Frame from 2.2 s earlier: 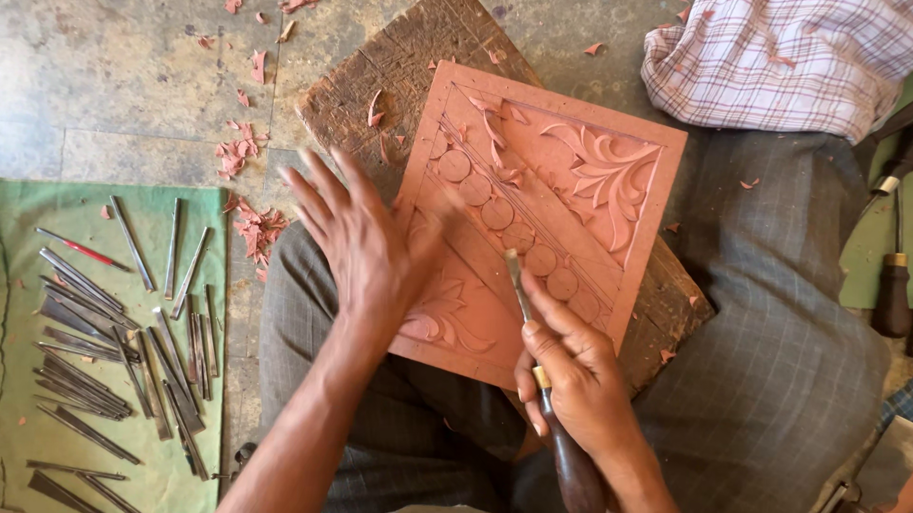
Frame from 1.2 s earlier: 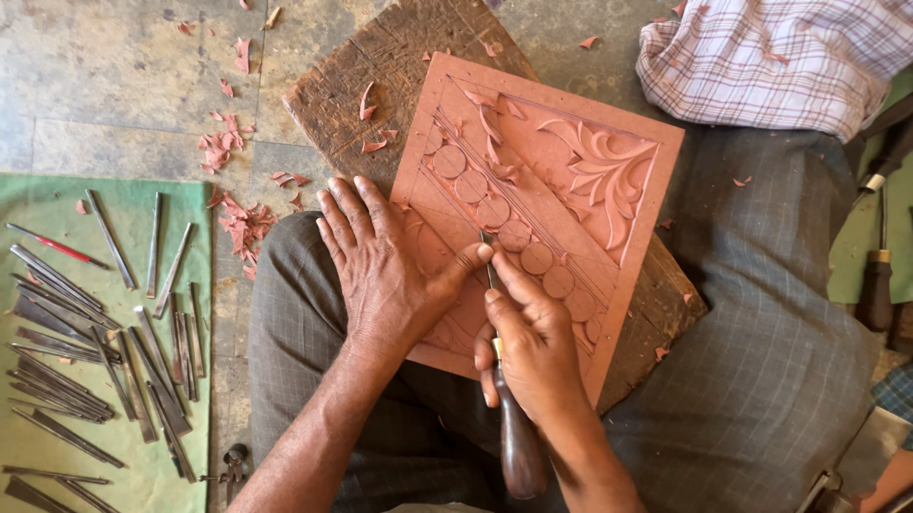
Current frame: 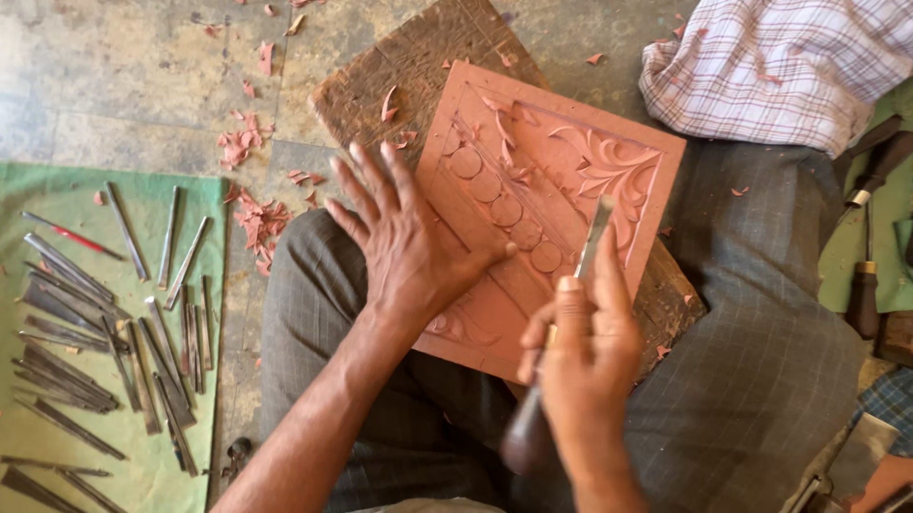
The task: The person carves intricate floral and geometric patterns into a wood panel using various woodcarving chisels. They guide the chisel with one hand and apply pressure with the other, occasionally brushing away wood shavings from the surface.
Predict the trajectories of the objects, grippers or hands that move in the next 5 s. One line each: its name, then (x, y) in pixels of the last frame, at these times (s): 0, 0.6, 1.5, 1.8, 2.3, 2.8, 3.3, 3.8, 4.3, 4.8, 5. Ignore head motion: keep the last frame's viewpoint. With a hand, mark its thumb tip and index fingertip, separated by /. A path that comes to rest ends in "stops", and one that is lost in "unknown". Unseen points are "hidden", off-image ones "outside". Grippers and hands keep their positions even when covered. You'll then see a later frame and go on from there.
chisel with dark wooden handle and brass ferrule: (552, 342) (535, 377) (513, 379) (521, 374) (501, 366) (520, 377) (546, 373) (549, 360) (554, 354) (546, 353) (542, 352)
left hand: (500, 250)/(375, 158) (515, 271)/(377, 187) (511, 267)/(377, 185) (511, 266)/(374, 185) (508, 261)/(372, 184) (513, 271)/(374, 188) (511, 274)/(365, 184) (509, 266)/(364, 182) (509, 262)/(365, 181) (505, 258)/(366, 180) (504, 256)/(365, 180)
right hand: (551, 287)/(578, 227) (526, 318)/(515, 274) (508, 322)/(510, 272) (516, 316)/(515, 266) (499, 307)/(505, 260) (513, 322)/(516, 271) (528, 317)/(515, 271) (530, 306)/(509, 268) (533, 303)/(512, 265) (525, 297)/(505, 259) (521, 294)/(502, 256)

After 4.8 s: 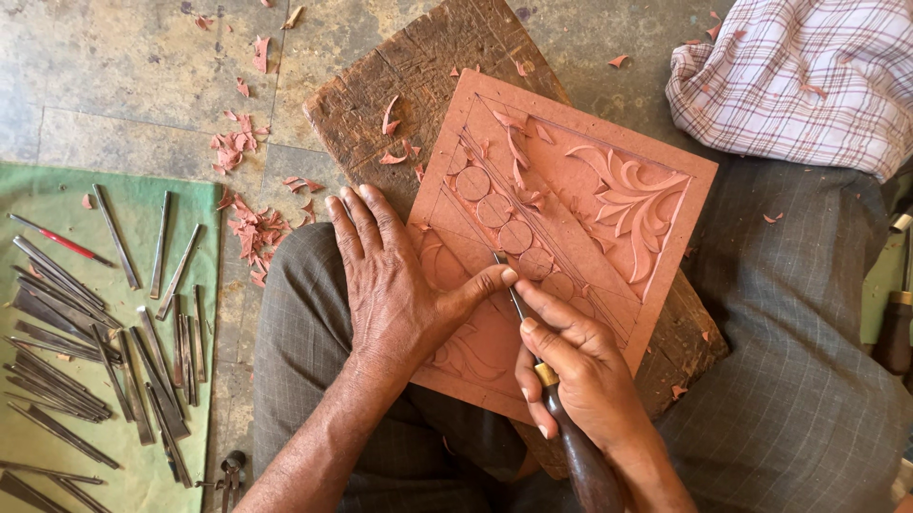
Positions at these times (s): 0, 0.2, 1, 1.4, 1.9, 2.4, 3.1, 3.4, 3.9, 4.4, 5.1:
chisel with dark wooden handle and brass ferrule: (551, 386) (547, 385) (544, 380) (512, 370) (578, 363) (541, 378) (519, 371) (494, 362) (510, 366) (525, 355) (523, 393)
left hand: (509, 281)/(360, 193) (508, 278)/(360, 193) (503, 272)/(359, 192) (491, 257)/(359, 192) (490, 240)/(346, 163) (505, 275)/(353, 188) (491, 257)/(349, 186) (480, 248)/(350, 183) (478, 250)/(345, 187) (470, 237)/(336, 165) (501, 281)/(349, 191)
right hand: (530, 325)/(510, 279) (526, 322)/(506, 277) (522, 315)/(500, 271) (496, 304)/(490, 257) (568, 302)/(582, 224) (522, 317)/(502, 272) (498, 301)/(487, 255) (481, 295)/(481, 246) (490, 295)/(484, 246) (521, 296)/(551, 223) (512, 330)/(502, 278)

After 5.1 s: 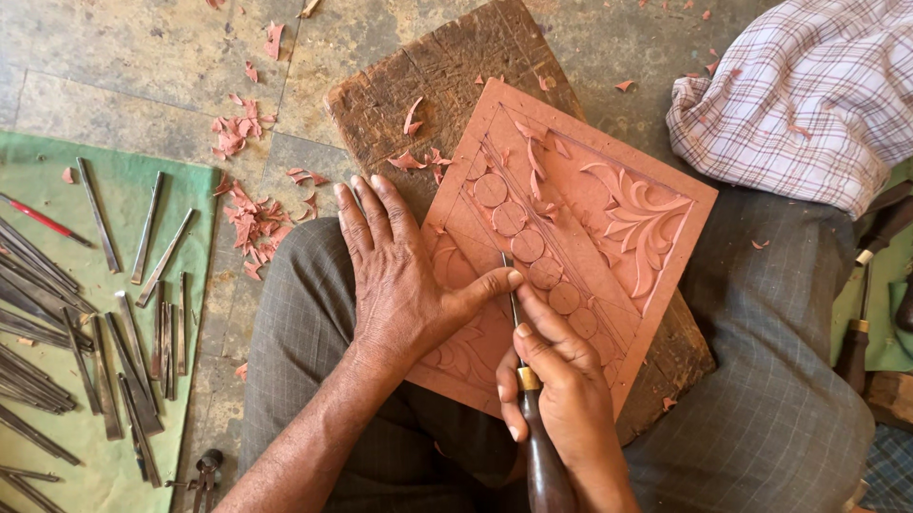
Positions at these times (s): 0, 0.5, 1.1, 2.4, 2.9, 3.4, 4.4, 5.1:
chisel with dark wooden handle and brass ferrule: (529, 389) (525, 387) (526, 385) (529, 380) (497, 371) (511, 378) (529, 388) (517, 390)
left hand: (513, 281)/(370, 184) (514, 279)/(372, 185) (511, 277)/(372, 183) (508, 274)/(371, 184) (499, 260)/(372, 182) unknown
right hand: (523, 329)/(511, 279) (521, 326)/(512, 278) (519, 322)/(510, 277) (517, 319)/(506, 272) (497, 306)/(500, 255) (506, 315)/(503, 266) (523, 323)/(508, 276) (517, 323)/(508, 274)

